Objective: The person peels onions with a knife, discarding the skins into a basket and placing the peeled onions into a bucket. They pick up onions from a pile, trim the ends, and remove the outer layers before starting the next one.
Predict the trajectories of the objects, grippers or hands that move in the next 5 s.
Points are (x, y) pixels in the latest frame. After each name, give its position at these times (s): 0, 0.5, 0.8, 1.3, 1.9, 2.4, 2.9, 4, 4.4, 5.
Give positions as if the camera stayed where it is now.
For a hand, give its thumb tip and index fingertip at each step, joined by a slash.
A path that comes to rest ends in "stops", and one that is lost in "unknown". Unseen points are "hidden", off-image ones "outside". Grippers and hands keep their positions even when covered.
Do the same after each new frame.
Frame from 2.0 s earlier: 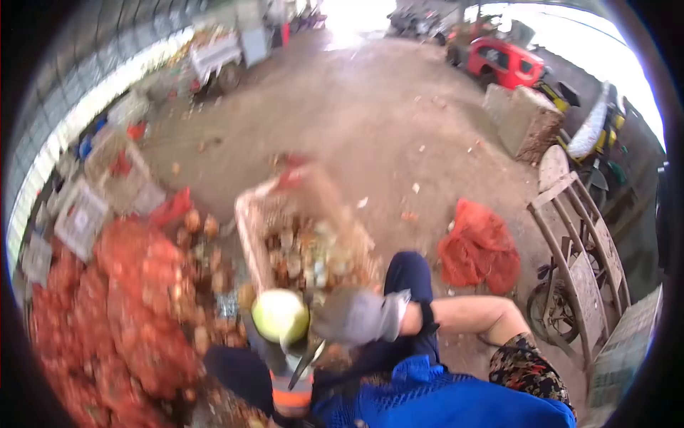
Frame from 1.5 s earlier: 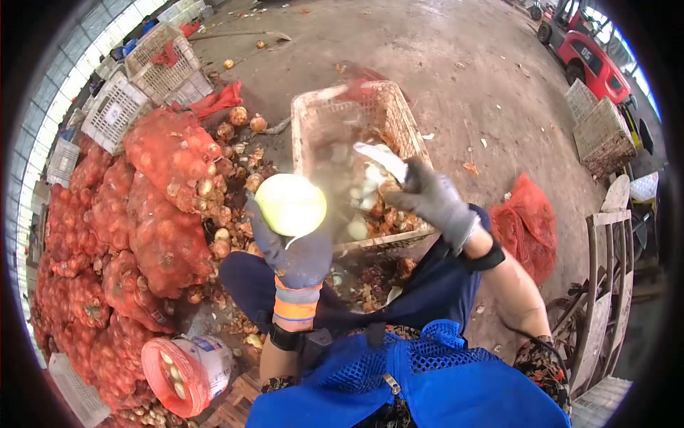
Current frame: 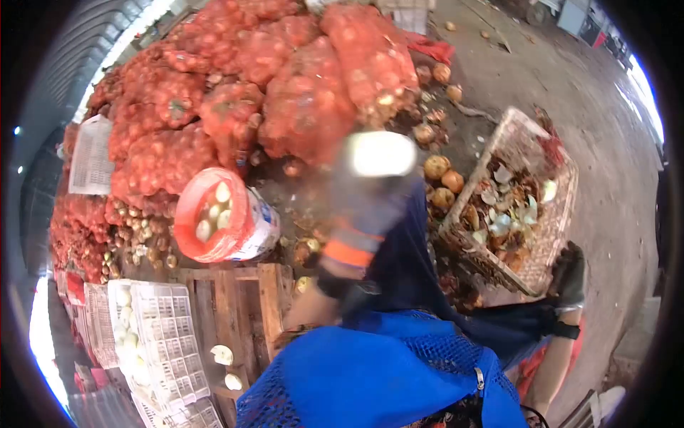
pale peeled onion: (382, 154) (225, 192) hidden hidden hidden hidden hidden hidden hidden hidden
knife with wooden handle: hidden (518, 216) (515, 224) (517, 229) (525, 190) (548, 236) (542, 269) (540, 251) (533, 263) (536, 262)
large brown-skinned onion: (436, 168) (436, 168) (436, 168) (430, 158) (442, 114) (518, 233) (500, 213) (505, 211) (511, 215) (523, 214)
left hand: (393, 180)/(382, 154) (234, 181)/(217, 174) (419, 167)/(419, 154) (439, 160)/(437, 151) (416, 81)/(466, 95) (517, 225)/(525, 213) (485, 177)/(506, 180) (513, 218)/(519, 207) (507, 185)/(518, 186) (522, 192)/(530, 189)
right hand: (574, 246)/(567, 240) (507, 227)/(512, 224) (499, 236)/(514, 232) (499, 239)/(513, 235) (513, 215)/(519, 204) (533, 253)/(542, 238) (537, 299)/(542, 284) (538, 268)/(531, 265) (527, 264)/(517, 263) (530, 279)/(520, 283)

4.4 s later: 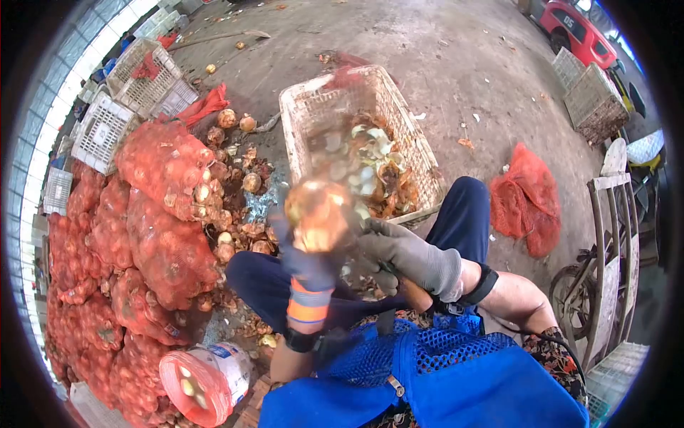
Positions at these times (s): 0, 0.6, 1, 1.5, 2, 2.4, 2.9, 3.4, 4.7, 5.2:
knife with wooden handle: (369, 235) (363, 238) (375, 204) (361, 182) (302, 304) (306, 308) (382, 207) (335, 231) (393, 240) (367, 255)
large brown-skinned onion: (317, 214) (315, 212) (309, 215) (312, 220) (308, 225) (290, 231) (264, 239) (271, 237) (296, 243) (273, 248)
left hand: (279, 208)/(300, 184) (284, 208)/(301, 183) (266, 218)/(292, 185) (297, 236)/(275, 198) (298, 247)/(306, 222) (334, 295)/(315, 246) (246, 267)/(226, 214) (253, 265)/(230, 208) (259, 240)/(293, 218) (252, 240)/(269, 229)
right hand: (359, 247)/(356, 250) (371, 261)/(367, 271) (372, 238)/(377, 207) (349, 250)/(351, 204) (330, 301)/(325, 279) (323, 312)/(317, 286) (385, 189)/(373, 195) (358, 238)/(351, 230) (394, 206)/(377, 213) (350, 246)/(344, 237)

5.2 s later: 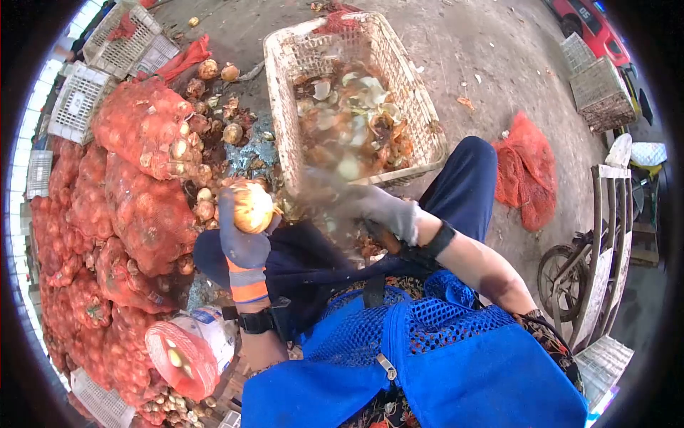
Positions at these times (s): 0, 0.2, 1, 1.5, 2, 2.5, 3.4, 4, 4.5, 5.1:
knife with wooden handle: (358, 214) (344, 190) (361, 227) (328, 190) (361, 168) (338, 211) (330, 201) (330, 205) (333, 208) (322, 197)
large brown-skinned onion: (249, 207) (297, 211) (316, 201) (308, 204) (306, 205) (308, 201) (307, 198) (307, 197) (306, 199) (288, 207)
left hand: (226, 198)/(246, 184) (305, 210)/(298, 183) (316, 202)/(290, 176) (301, 191)/(284, 187) (289, 195)/(278, 187) (286, 191)/(279, 183) (297, 189)/(285, 181) (300, 188)/(286, 184) (285, 185)/(279, 181) (257, 203)/(269, 187)
right hand: (339, 203)/(331, 193) (329, 182)/(316, 160) (339, 196)/(341, 223) (322, 200)/(323, 211) (353, 184)/(341, 181) (359, 228)/(349, 193) (361, 232)/(350, 199) (348, 225)/(338, 203) (344, 225)/(333, 204) (321, 214)/(328, 198)

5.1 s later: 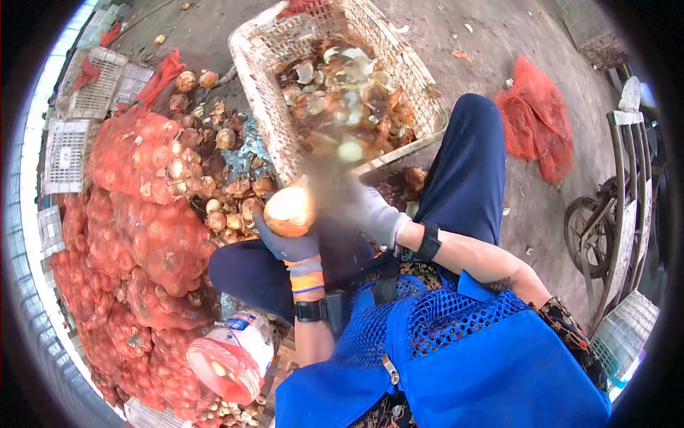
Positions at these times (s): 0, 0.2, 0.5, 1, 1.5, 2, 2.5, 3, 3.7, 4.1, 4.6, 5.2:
knife with wooden handle: (326, 187) (320, 186) (315, 181) (335, 199) (336, 207) (340, 213) (320, 217) (320, 209) (323, 213) (326, 213) (337, 211) (330, 185)
large brown-skinned onion: (290, 212) (287, 223) (295, 227) (313, 216) (312, 214) (306, 216) (303, 211) (304, 206) stops
left hand: (256, 216)/(266, 195) (245, 227)/(269, 195) (228, 244)/(259, 193) (295, 216)/(286, 197) (313, 209)/(295, 200) (282, 213)/(288, 193) (277, 209)/(289, 195) (307, 205)/(275, 192) (279, 196)/(284, 193) (286, 202)/(277, 195) (284, 198)/(284, 190) (276, 195)/(289, 190)
right hand: (329, 205)/(333, 188) (318, 193)/(320, 194) (332, 187)/(319, 205) (340, 216)/(336, 195) (331, 233)/(336, 183) (353, 229)/(339, 199) (349, 231)/(339, 216) (351, 221)/(345, 209) (347, 229)/(341, 214) (354, 222)/(349, 210) (352, 213)/(346, 200) (348, 204)/(344, 191)

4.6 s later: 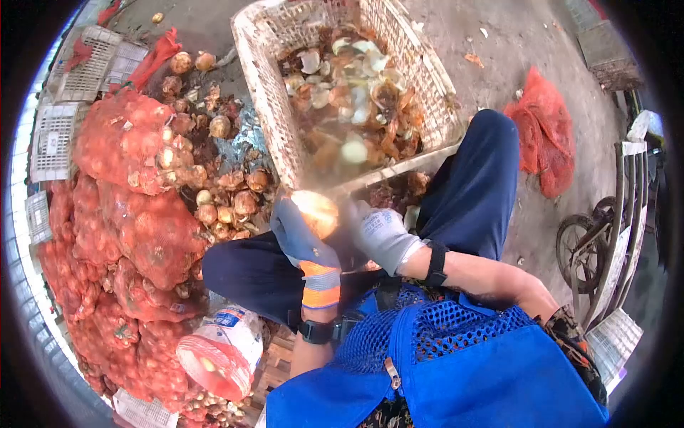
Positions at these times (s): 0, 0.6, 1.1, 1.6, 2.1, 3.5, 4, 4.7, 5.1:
knife with wooden handle: (342, 219) (335, 191) (366, 248) (368, 188) (411, 118) (394, 251) (367, 261) (378, 266) (398, 357)
large brown-skinned onion: (313, 214) (311, 217) (311, 240) (280, 261) (255, 273) (315, 276) (380, 291) (381, 263) (332, 255)
left hand: (288, 207)/(287, 196) (281, 205)/(295, 199) (271, 255)/(254, 212) (269, 285)/(227, 234) (199, 301)/(232, 234) (234, 297)/(285, 218) (379, 293)/(363, 236) (326, 249)/(365, 205) (263, 258)/(321, 206)
right hand: (357, 223)/(352, 209) (353, 212)/(350, 198) (346, 223)/(333, 233) (359, 261)/(350, 203) (404, 173)/(415, 118) (444, 260)/(423, 240) (418, 287)/(431, 227) (420, 283)/(419, 233) (439, 330)/(444, 300)

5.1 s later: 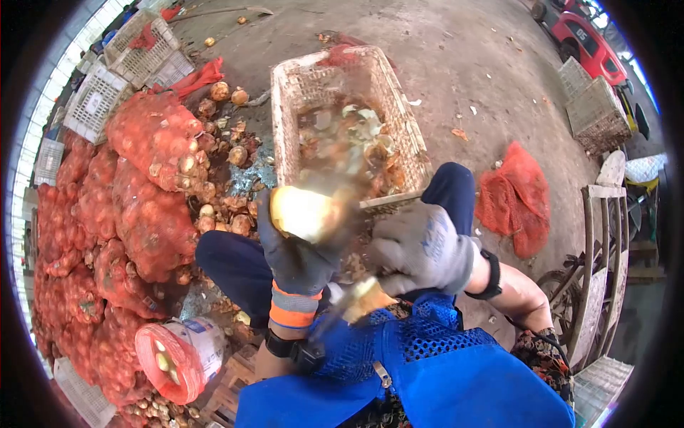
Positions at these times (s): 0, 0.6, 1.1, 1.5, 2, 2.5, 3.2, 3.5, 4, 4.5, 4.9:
knife with wooden handle: (342, 305) (333, 146) (328, 155) (325, 196) (361, 262) (354, 176) (361, 182) (346, 183) (367, 170) (335, 150) (350, 153)
large brown-skinned onion: (306, 213) (305, 183) (319, 196) (336, 205) (301, 193) (316, 176) (339, 205) (339, 221) (284, 181) (295, 168) (299, 187)
left hand: (262, 200)/(306, 179) (268, 174)/(283, 141) (277, 188)/(299, 155) (350, 221)/(337, 183) (254, 185)/(292, 163) (276, 171)/(274, 126) (360, 222)/(302, 149) (379, 232)/(308, 163) (245, 179)/(278, 151) (246, 181)/(264, 142) (248, 168)/(297, 150)
right hand: (379, 285)/(381, 255) (338, 198)/(334, 159) (350, 209)/(369, 166) (349, 230)/(364, 187) (386, 272)/(387, 223) (343, 215)/(330, 166) (358, 235)/(347, 161) (357, 233)/(343, 166) (356, 179)/(360, 154) (321, 193)/(326, 150) (346, 198)/(357, 146)

